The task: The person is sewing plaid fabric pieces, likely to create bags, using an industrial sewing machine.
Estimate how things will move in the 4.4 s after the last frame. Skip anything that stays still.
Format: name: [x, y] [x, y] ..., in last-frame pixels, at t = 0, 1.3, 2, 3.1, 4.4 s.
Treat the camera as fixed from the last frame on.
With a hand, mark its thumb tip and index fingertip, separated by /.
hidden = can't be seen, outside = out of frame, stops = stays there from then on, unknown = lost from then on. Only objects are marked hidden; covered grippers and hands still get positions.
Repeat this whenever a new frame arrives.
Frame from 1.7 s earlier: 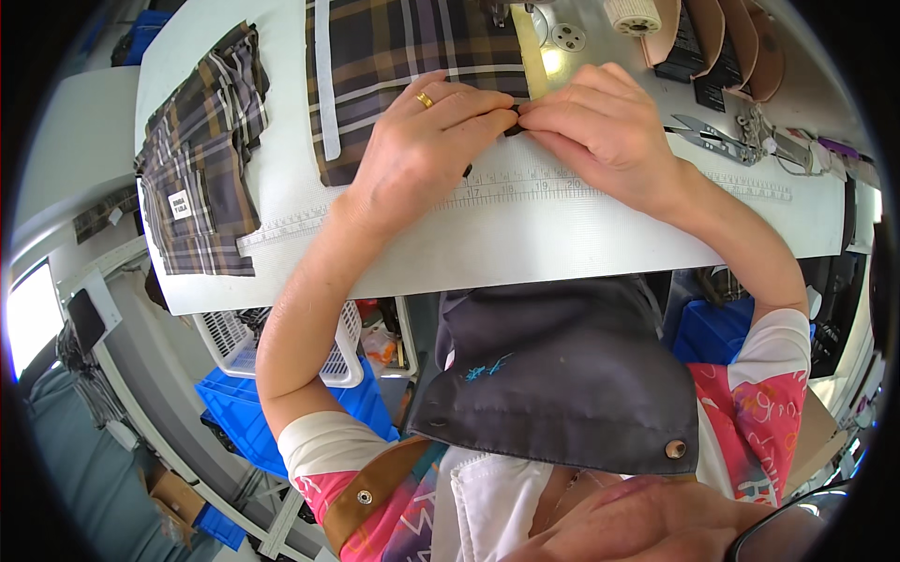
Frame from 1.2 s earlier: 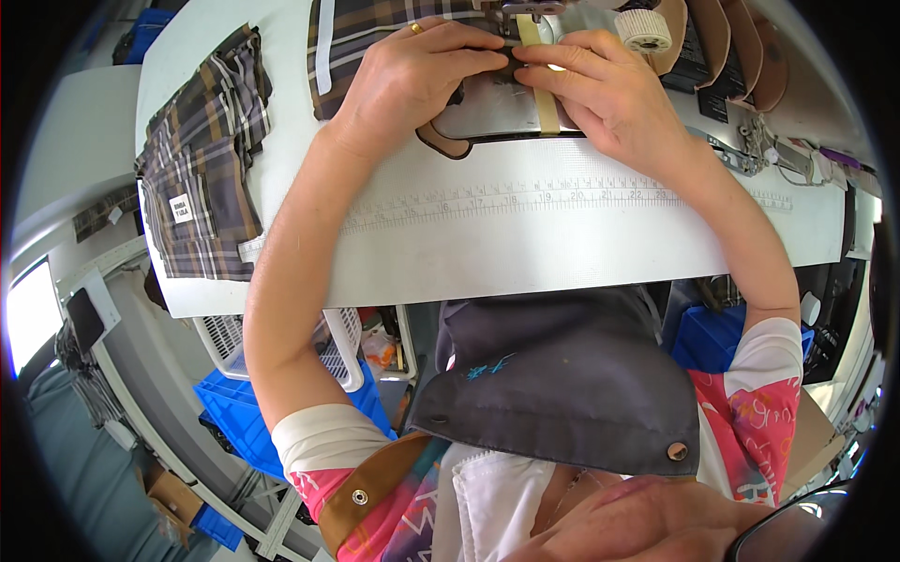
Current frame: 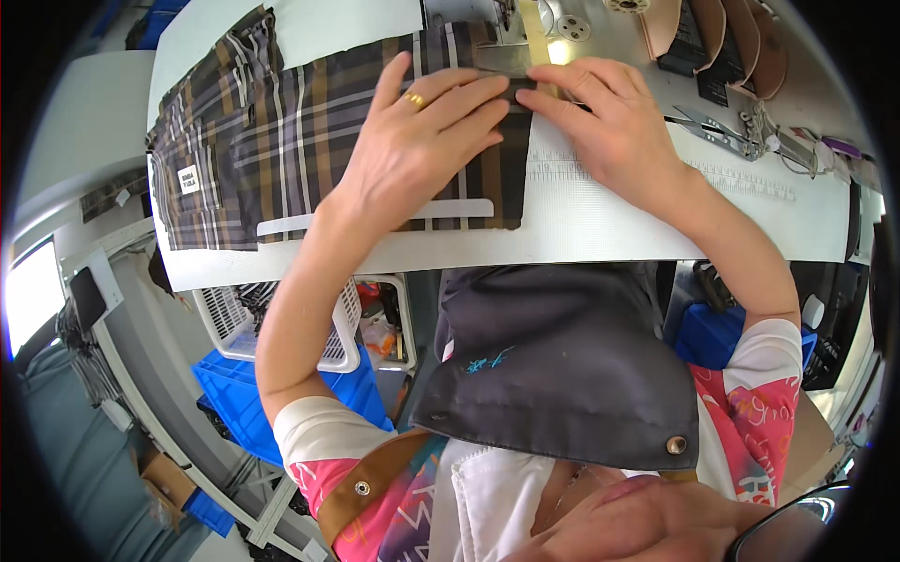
plaid fabric bag with white strip: [387, 140] [386, 101] [362, 99] [380, 109] [385, 106]
left hand: [488, 131]/[491, 99] [492, 60]/[498, 36] [473, 102]/[475, 83] [488, 128]/[524, 119] [493, 147]/[511, 132]
right hand: [572, 116]/[534, 93] [569, 61]/[546, 30] [537, 96]/[504, 87] [536, 127]/[522, 133] [551, 133]/[545, 141]

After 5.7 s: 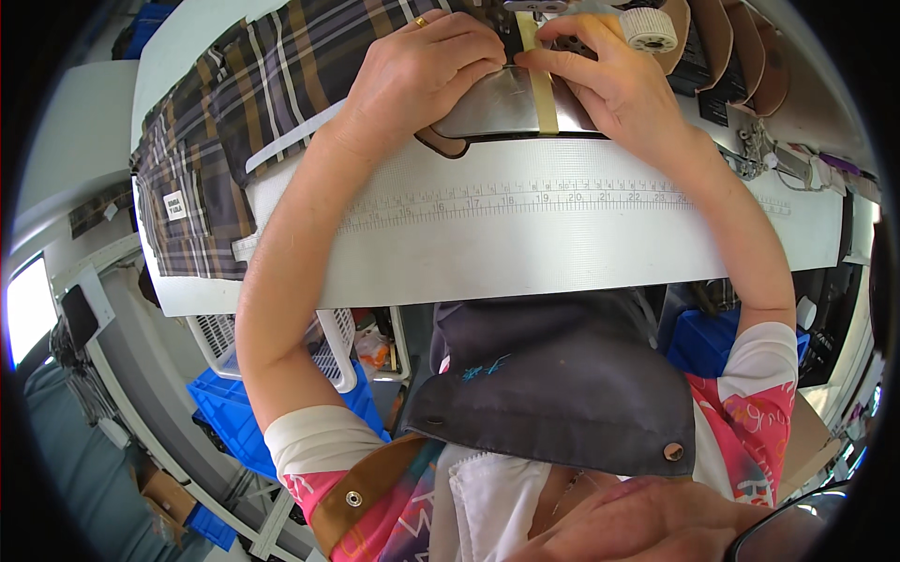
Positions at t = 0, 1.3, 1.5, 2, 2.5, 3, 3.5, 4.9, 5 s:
plaid fabric bag with white strip: [345, 63] [333, 49] [330, 45] [317, 44] [356, 218] [397, 212] [421, 203] [401, 211] [400, 217]
left hand: [493, 61]/[499, 49] [462, 36]/[491, 27] [464, 33]/[493, 24] [445, 12]/outside [403, 269]/[394, 205] [482, 243]/[474, 239] [537, 232]/[511, 225] [423, 212]/[419, 183] [408, 199]/[424, 176]
right hand: [565, 73]/[523, 55] [565, 65]/[537, 33] [562, 61]/[540, 29] [570, 62]/[543, 39] [572, 56]/[553, 43] [538, 219]/[535, 207] [540, 214]/[530, 197] [471, 216]/[452, 141] [463, 187]/[442, 122]

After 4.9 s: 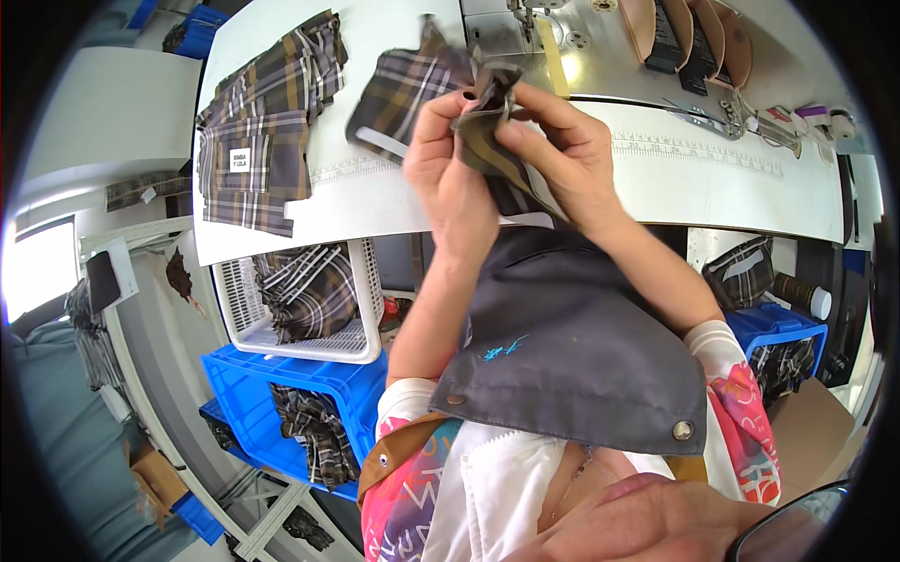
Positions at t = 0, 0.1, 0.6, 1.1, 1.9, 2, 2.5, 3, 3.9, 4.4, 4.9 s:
plaid fabric bag with white strip: [457, 119] [455, 125] [513, 168] [533, 186] [546, 205] [550, 206] [484, 182] [420, 112] [448, 88] [451, 83] [429, 69]
left hand: [473, 114]/[472, 98] [463, 109]/[474, 99] [439, 107]/[433, 105] [479, 126]/[472, 124] [503, 143]/[502, 139] [508, 144]/[507, 139] [395, 125]/[406, 110] [482, 43]/[479, 40] [517, 35]/[509, 5] [515, 30]/outside [514, 101]/[518, 89]
right hand: [506, 127]/[493, 80] [501, 102]/[487, 67] [546, 113]/[552, 116] [579, 131]/[581, 136] [617, 142]/[611, 142] [622, 139]/[615, 139] [530, 114]/[518, 100] [525, 127]/[514, 111] [555, 110]/[541, 96] [551, 101]/[541, 93] [547, 92]/[542, 84]

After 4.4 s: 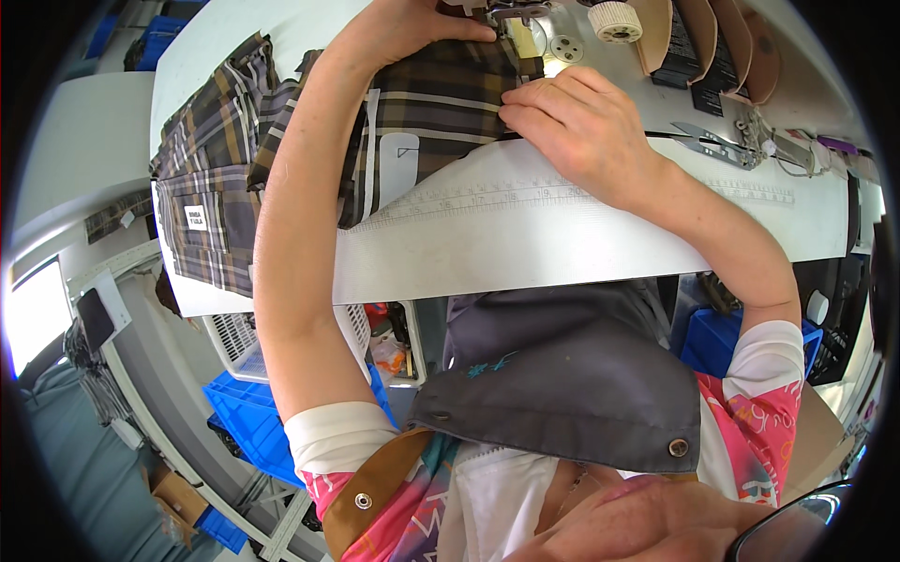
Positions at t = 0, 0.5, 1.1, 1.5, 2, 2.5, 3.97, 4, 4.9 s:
plaid fabric bag with white strip: [408, 112] [378, 103] [347, 71] [323, 59] [338, 67] [370, 283] [417, 268] [422, 268] [462, 284]
left hand: [485, 33]/outside [486, 133]/[491, 117] [468, 96]/[497, 73] [461, 52]/[490, 32] [460, 237]/[473, 216] [349, 287]/[339, 233] [351, 244]/[323, 226] [370, 247]/[339, 229] [386, 237]/[371, 229]
right hand: [533, 127]/[520, 118] [528, 116]/[521, 107] [562, 91]/[530, 72] [562, 70]/[539, 47] [340, 27]/[315, 5] [384, 275]/[348, 264] [441, 237]/[434, 214] [443, 240]/[435, 220] [520, 204]/[498, 177]

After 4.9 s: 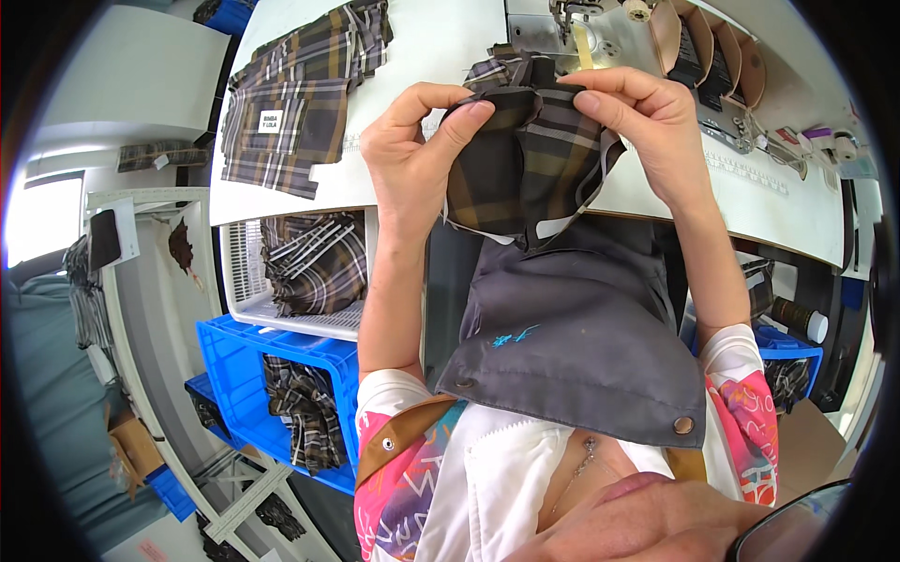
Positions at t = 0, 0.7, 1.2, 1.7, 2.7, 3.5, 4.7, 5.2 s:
plaid fabric bag with white strip: [530, 157] [533, 158] [522, 151] [393, 89] [486, 85] [489, 78] [441, 30] [479, 30]
left hand: [484, 105]/[472, 101] [482, 103]/[477, 97] [443, 104]/[450, 94] [427, 32]/[425, 25] [550, 42]/[547, 23] [542, 33]/[540, 8] [545, 46]/[556, 35] outside
right hand: [579, 100]/[565, 86] [590, 95]/[581, 85] [566, 99]/[557, 91] [458, 127]/[447, 111] [580, 110]/[573, 98] [580, 95]/[577, 86] [598, 69]/[587, 45] [613, 74]/[602, 58]

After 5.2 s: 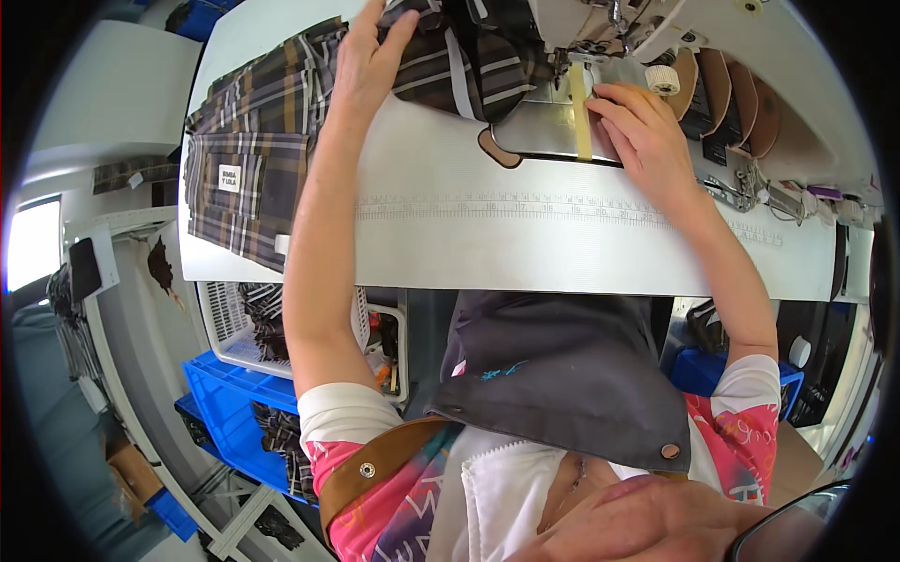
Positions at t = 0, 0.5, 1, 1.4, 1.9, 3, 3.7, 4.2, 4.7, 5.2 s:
plaid fabric bag with white strip: [457, 59] [434, 231] [427, 195] [396, 142] [267, 446] [290, 453] stops
plaid fabric panel with white label: [245, 190] [245, 190] [245, 190] [245, 190] [245, 190] [245, 189] [567, 227] [612, 263] [607, 299] [618, 292]
plaid fabric panel with white strip: hidden hidden hidden hidden hidden [321, 293] [503, 287] [587, 275] [572, 291] [590, 285]
left hand: [409, 14]/outside [397, 251]/[395, 231] [324, 242]/[329, 235] [313, 202]/[321, 214] [259, 484]/[249, 474] [323, 290]/[319, 280] [523, 269]/[518, 243] [551, 262]/[544, 233] [577, 232]/[583, 213] [576, 233]/[579, 218]
right hand: [609, 122]/[599, 103] [482, 230]/[458, 190] [515, 201]/[510, 192] [490, 191]/[474, 132] [492, 120]/[481, 81] [301, 131]/[319, 113] [564, 173]/[556, 164] [625, 198]/[604, 198] [609, 246]/[603, 220] [612, 249]/[609, 200]

